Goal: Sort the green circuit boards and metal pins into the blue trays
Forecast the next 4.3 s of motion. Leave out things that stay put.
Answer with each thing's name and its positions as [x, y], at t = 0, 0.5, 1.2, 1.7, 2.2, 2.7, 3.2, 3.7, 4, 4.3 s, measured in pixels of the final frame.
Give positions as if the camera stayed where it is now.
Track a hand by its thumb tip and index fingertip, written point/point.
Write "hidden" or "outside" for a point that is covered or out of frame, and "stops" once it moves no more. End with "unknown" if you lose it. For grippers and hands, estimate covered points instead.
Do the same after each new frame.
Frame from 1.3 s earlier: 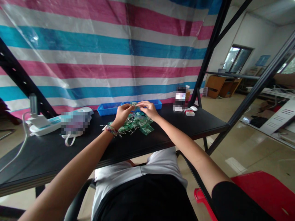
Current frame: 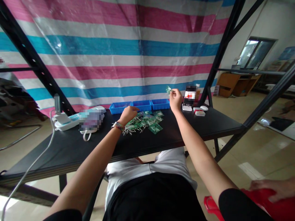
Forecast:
small bagged green circuit board: hidden hidden [144, 106] [145, 107] [144, 105] [145, 108] [159, 98] hidden hidden hidden
left hand: [137, 113]/[139, 112] [136, 114]/[138, 113] [142, 104]/[141, 102] [146, 109]/[144, 107] [145, 107]/[140, 108] [144, 107]/[141, 109] [139, 112]/[140, 112] [141, 115]/[142, 113] [137, 117]/[139, 114] [134, 114]/[136, 108]
right hand: [170, 91]/[169, 92] [161, 100]/[160, 103] [143, 109]/[146, 108] [144, 108]/[147, 108] [146, 106]/[147, 105] [150, 104]/[149, 101] [160, 99]/[160, 99] [162, 102]/[160, 100] [161, 103]/[158, 102] [159, 104]/[156, 104]

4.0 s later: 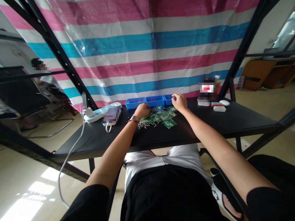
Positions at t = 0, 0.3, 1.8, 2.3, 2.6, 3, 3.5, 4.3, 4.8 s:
small bagged green circuit board: hidden [148, 107] [159, 101] [180, 88] [169, 98] hidden hidden hidden hidden
left hand: [150, 112]/[152, 109] [147, 109]/[150, 102] [157, 103]/[157, 104] [155, 111]/[156, 111] [155, 111]/[157, 111] [155, 112]/[156, 112] [155, 112]/[156, 113] [157, 100]/[155, 101] [159, 102]/[157, 105]
right hand: [174, 98]/[171, 97] [173, 98]/[169, 98] [162, 101]/[161, 98] [180, 90]/[179, 90] [174, 96]/[172, 96] [168, 99]/[165, 101] [166, 102]/[163, 104] [158, 104]/[159, 103] [160, 102]/[159, 101]

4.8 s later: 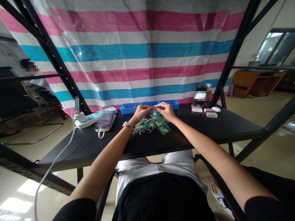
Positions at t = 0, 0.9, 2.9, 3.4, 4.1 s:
left hand: [155, 108]/[153, 111] [153, 108]/[153, 111] [151, 117]/[154, 116] [151, 118]/[155, 118] [156, 118]/[158, 115]
right hand: [156, 108]/[154, 108] [155, 109]/[154, 108] [158, 113]/[158, 116] [160, 117]/[158, 112] unknown

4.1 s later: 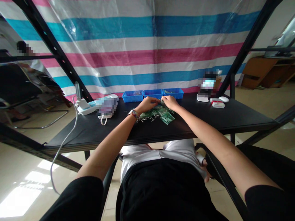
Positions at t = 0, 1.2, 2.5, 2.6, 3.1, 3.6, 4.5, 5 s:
small bagged green circuit board: [161, 102] [158, 94] hidden hidden hidden hidden hidden hidden
left hand: [159, 106]/[161, 103] [156, 91]/[151, 100] [158, 107]/[159, 106] [158, 107]/[159, 106] [157, 104]/[159, 104] [156, 102]/[157, 102] [159, 95]/[155, 98] [159, 96]/[154, 102]

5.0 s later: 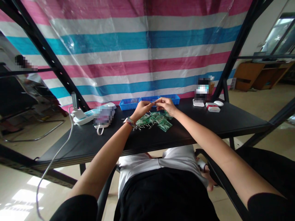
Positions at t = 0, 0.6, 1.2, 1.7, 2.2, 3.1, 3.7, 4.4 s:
small clear bag of metal pins: [154, 104] [154, 103] [135, 101] [133, 101] hidden hidden hidden hidden
small bagged green circuit board: hidden hidden [168, 112] [168, 112] [168, 111] [160, 101] [157, 103] [154, 100]
left hand: [155, 103]/[151, 109] [153, 103]/[151, 104] [138, 98]/[136, 98] [135, 97]/[132, 97] [137, 96]/[133, 93] [158, 105]/[156, 103] [153, 104]/[152, 104] [153, 100]/[151, 104]
right hand: [155, 104]/[155, 103] [158, 101]/[156, 98] [162, 102]/[161, 101] [165, 103]/[163, 103] [169, 109]/[165, 108] [159, 100]/[163, 98] [154, 103]/[156, 101] [158, 102]/[156, 96]

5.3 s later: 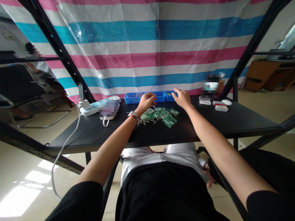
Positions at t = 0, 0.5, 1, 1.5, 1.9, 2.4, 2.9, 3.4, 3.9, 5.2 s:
small bagged green circuit board: [174, 112] [174, 112] [176, 110] [164, 100] [162, 96] [160, 95] [162, 96] [181, 80] [171, 93] hidden
small bagged green circuit board: hidden hidden hidden hidden hidden hidden hidden hidden [163, 111] [157, 96]
left hand: [156, 97]/[156, 98] [161, 111]/[164, 110] [162, 108]/[163, 108] [164, 103]/[161, 102] [160, 95]/[154, 102] [159, 96]/[158, 98] [160, 97]/[159, 97] [156, 105]/[159, 105] [161, 111]/[162, 109] [156, 93]/[153, 95]
right hand: [173, 94]/[173, 89] [171, 105]/[171, 105] [171, 111]/[173, 105] [162, 98]/[167, 96] [162, 97]/[165, 96] [163, 97]/[162, 95] [162, 97]/[163, 96] [182, 83]/[180, 80] [177, 92]/[172, 90] [155, 100]/[159, 99]

